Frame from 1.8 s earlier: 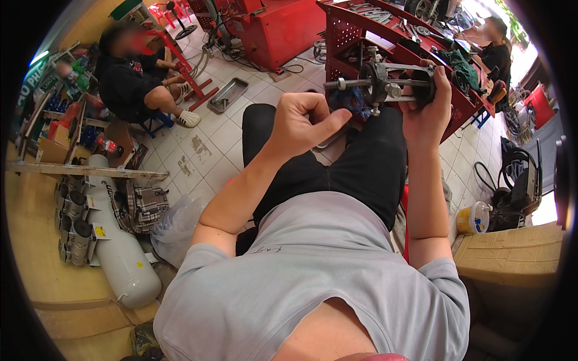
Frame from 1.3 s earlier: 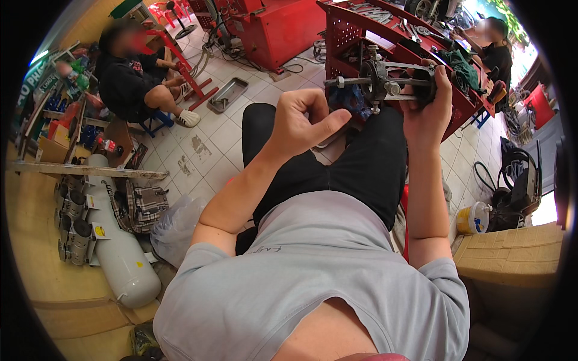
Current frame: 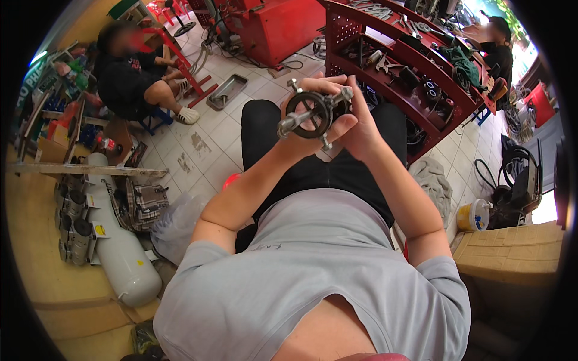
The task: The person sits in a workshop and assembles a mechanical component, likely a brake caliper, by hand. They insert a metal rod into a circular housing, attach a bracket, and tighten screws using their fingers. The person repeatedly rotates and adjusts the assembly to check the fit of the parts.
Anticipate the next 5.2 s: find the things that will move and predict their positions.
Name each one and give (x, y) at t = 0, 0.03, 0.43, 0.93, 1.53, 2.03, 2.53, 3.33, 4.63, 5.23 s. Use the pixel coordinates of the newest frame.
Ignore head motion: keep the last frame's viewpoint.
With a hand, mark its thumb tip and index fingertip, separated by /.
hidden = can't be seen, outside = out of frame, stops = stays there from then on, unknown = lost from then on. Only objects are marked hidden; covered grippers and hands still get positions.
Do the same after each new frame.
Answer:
metal ring puller assembly with bolts: (313, 113) (313, 110) (332, 104) (341, 111) (345, 114) (344, 112) (346, 118) (345, 118) (344, 115) (343, 113)
small silver nut: (289, 124) (296, 115) (350, 91) (363, 104) (366, 102) (361, 97) (366, 107) (366, 105) (367, 103) (365, 99)
left hand: (357, 126)/(337, 85) (355, 122)/(336, 88) (353, 122)/(339, 98) (357, 126)/(349, 101) (362, 133)/(352, 109) (363, 132)/(350, 112) (364, 135)/(352, 113) (364, 133)/(352, 108) (363, 130)/(348, 108) (361, 131)/(346, 107)
right hand: (358, 74)/(321, 85) (359, 72)/(320, 85) (350, 112)/(371, 91) (356, 111)/(366, 95) (360, 110)/(378, 105) (371, 105)/(392, 89) (362, 121)/(384, 105) (362, 115)/(384, 97) (382, 97)/(404, 88) (374, 99)/(399, 90)

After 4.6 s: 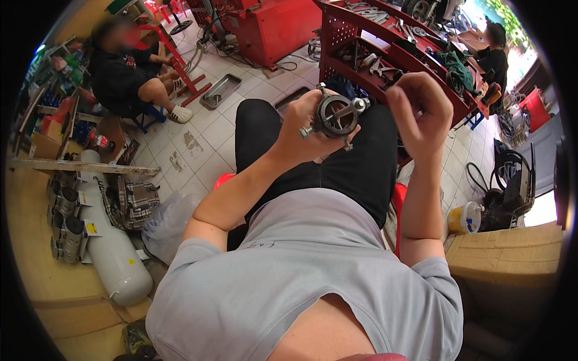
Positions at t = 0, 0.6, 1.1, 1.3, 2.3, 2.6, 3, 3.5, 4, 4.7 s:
left hand: (355, 131)/(339, 109) (353, 132)/(338, 108) (352, 129)/(337, 106) (353, 130)/(338, 106) (351, 129)/(337, 105) (352, 127)/(337, 103) (345, 132)/(338, 105) stops
right hand: (374, 98)/(396, 90) (366, 100)/(391, 92) (374, 96)/(398, 88) (361, 107)/(386, 94) (365, 109)/(384, 99) (387, 98)/(394, 94) (356, 115)/(363, 99) (354, 118)/(358, 99) (363, 116)/(354, 93) (367, 113)/(371, 96)

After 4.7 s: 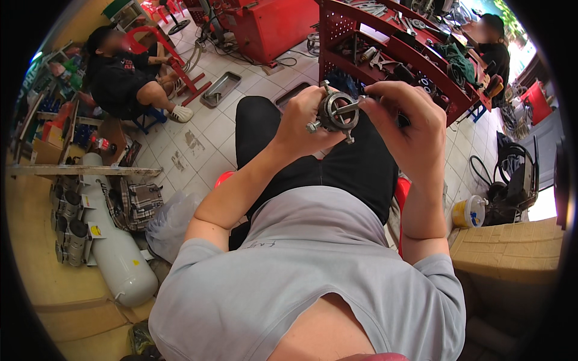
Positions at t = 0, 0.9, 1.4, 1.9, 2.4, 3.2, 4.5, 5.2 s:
metal ring puller assembly with bolts: (338, 111) (322, 96) (319, 99) (326, 102) (326, 104) (326, 105) (316, 101) (315, 101)
small silver nut: (363, 100) (375, 65) hidden hidden hidden hidden hidden hidden
left hand: (346, 125)/(337, 99) (349, 118)/(336, 102) (347, 125)/(337, 97) (356, 131)/(339, 111) (355, 134)/(337, 112) (353, 134)/(338, 103) (344, 128)/(329, 106) (344, 127)/(328, 106)
right hand: (366, 107)/(370, 90) (392, 67)/(377, 61) (369, 77)/(357, 86) (356, 79)/(361, 104) (356, 90)/(367, 105) (359, 100)/(366, 101) (357, 112)/(357, 87) (359, 110)/(358, 89)

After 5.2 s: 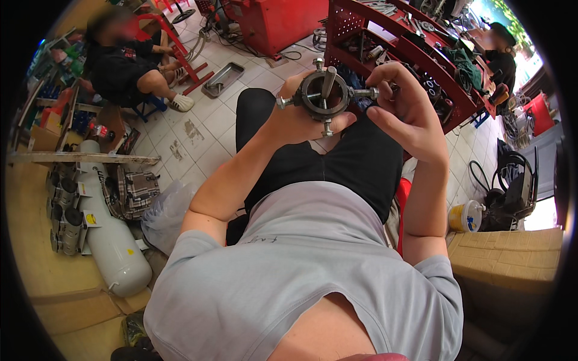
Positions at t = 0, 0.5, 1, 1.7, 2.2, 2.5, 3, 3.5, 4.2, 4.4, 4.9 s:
metal ring puller assembly with bolts: (324, 95) (322, 92) (321, 91) (321, 96) (317, 93) (317, 94) (318, 89) (318, 91) (318, 90) (314, 85) (312, 83)
left hand: (353, 124)/(337, 101) (352, 122)/(336, 101) (351, 119)/(334, 100) (347, 123)/(338, 96) (344, 119)/(335, 95) (346, 120)/(335, 96) (346, 116)/(335, 90) (346, 116)/(331, 95) (347, 118)/(332, 98) (339, 110)/(334, 86) (335, 108)/(329, 84)
right hand: (370, 107)/(369, 86) (365, 100)/(368, 74) (373, 98)/(370, 79) (367, 104)/(369, 89) (371, 99)/(366, 85) (367, 104)/(366, 84) (370, 93)/(365, 78) (365, 95)/(365, 77) (373, 83)/(367, 91) (374, 80)/(370, 78) (368, 82)/(364, 72)

